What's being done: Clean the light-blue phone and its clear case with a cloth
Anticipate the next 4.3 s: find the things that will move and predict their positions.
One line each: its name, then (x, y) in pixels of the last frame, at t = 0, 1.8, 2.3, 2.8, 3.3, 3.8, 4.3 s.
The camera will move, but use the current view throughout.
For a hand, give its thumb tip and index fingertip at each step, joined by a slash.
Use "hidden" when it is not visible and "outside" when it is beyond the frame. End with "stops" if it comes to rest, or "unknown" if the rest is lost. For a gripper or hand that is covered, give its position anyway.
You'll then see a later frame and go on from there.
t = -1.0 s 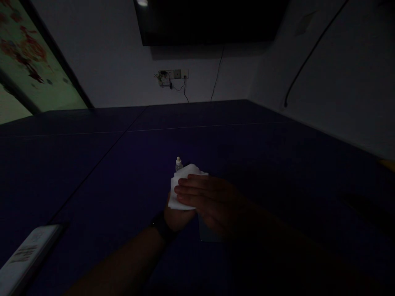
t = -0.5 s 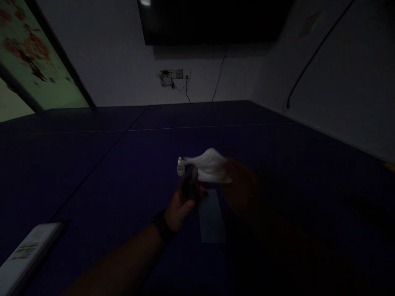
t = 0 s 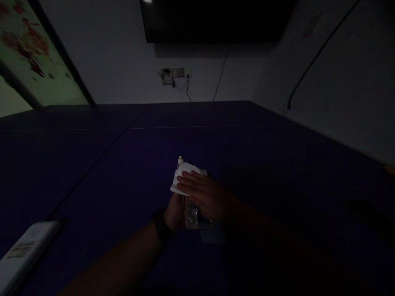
white cloth: (186, 177) (188, 178) (193, 169) (192, 175) (185, 184) (188, 179) (183, 188)
clear patterned phone case: hidden (192, 206) (191, 195) (190, 195) (188, 206) stops
right hand: (188, 197)/(173, 189) (192, 194)/(178, 190) (198, 184)/(185, 177) (200, 185)/(186, 181) (188, 204)/(174, 196) (192, 200)/(176, 194) (190, 203)/(176, 199)

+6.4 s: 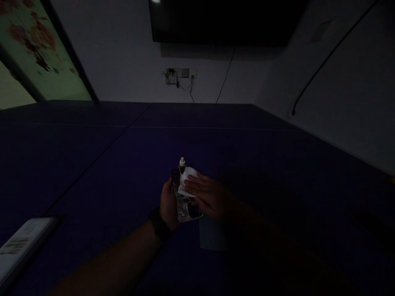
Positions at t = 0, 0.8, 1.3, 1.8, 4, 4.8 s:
white cloth: (188, 181) (194, 181) (190, 190) (189, 190) (186, 211) (188, 212)
clear patterned phone case: (187, 198) (185, 194) (183, 192) (183, 193) (186, 187) (186, 188)
right hand: (198, 197)/(184, 190) (200, 194)/(187, 187) (198, 202)/(181, 199) (198, 203)/(182, 197) (195, 218)/(183, 224) (198, 219)/(185, 223)

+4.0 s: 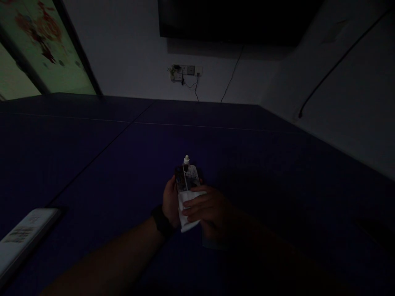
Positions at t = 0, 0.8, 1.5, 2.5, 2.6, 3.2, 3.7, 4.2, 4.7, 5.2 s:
white cloth: (189, 210) (192, 211) (186, 208) (232, 185) (238, 189) (231, 186) (228, 188) (228, 186) (230, 184) (240, 177)
clear patterned phone case: (189, 186) (189, 186) hidden (184, 181) (171, 180) (158, 215) (163, 202) (160, 209) stops
light-blue phone: (214, 239) (214, 239) (214, 239) (214, 239) (214, 239) (214, 239) (214, 239) (214, 239) (240, 228) (278, 262)
right hand: (198, 217)/(186, 222) (201, 218)/(188, 222) (197, 217)/(182, 219) (244, 180)/(234, 182) (251, 180)/(242, 188) (233, 179)/(233, 178) (226, 183)/(226, 178) (227, 182)/(227, 177) (232, 178)/(232, 176) (242, 170)/(242, 168)

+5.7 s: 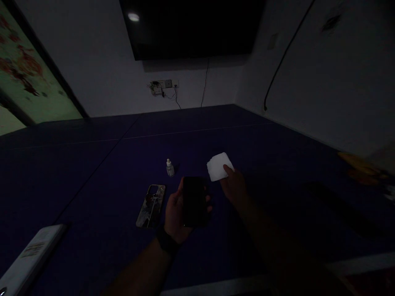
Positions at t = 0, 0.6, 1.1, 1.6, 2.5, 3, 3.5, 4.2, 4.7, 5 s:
white cloth: (209, 174) (194, 183) (190, 182) (191, 188) (193, 182) (193, 189) (212, 174) (198, 178) stops
light-blue phone: (195, 201) (197, 206) (198, 208) (198, 208) (198, 208) (198, 211) (194, 203) stops

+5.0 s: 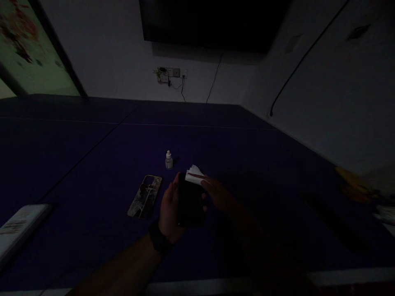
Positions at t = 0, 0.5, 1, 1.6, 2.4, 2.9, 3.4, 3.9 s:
right hand: (202, 179)/(191, 177) (203, 187)/(190, 179) (209, 191)/(189, 179) (208, 190)/(189, 182) (209, 189)/(190, 181) (208, 190)/(190, 182) (207, 190)/(189, 183) (210, 187)/(190, 179)

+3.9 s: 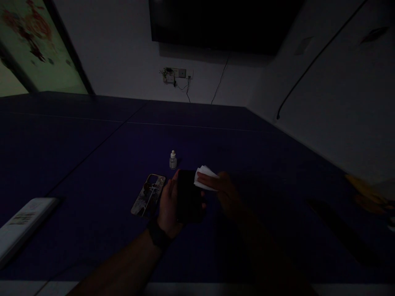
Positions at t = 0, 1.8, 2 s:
white cloth: (206, 178) (195, 187) (188, 193)
right hand: (214, 189)/(194, 180) (200, 203)/(181, 192) (197, 206)/(176, 197)

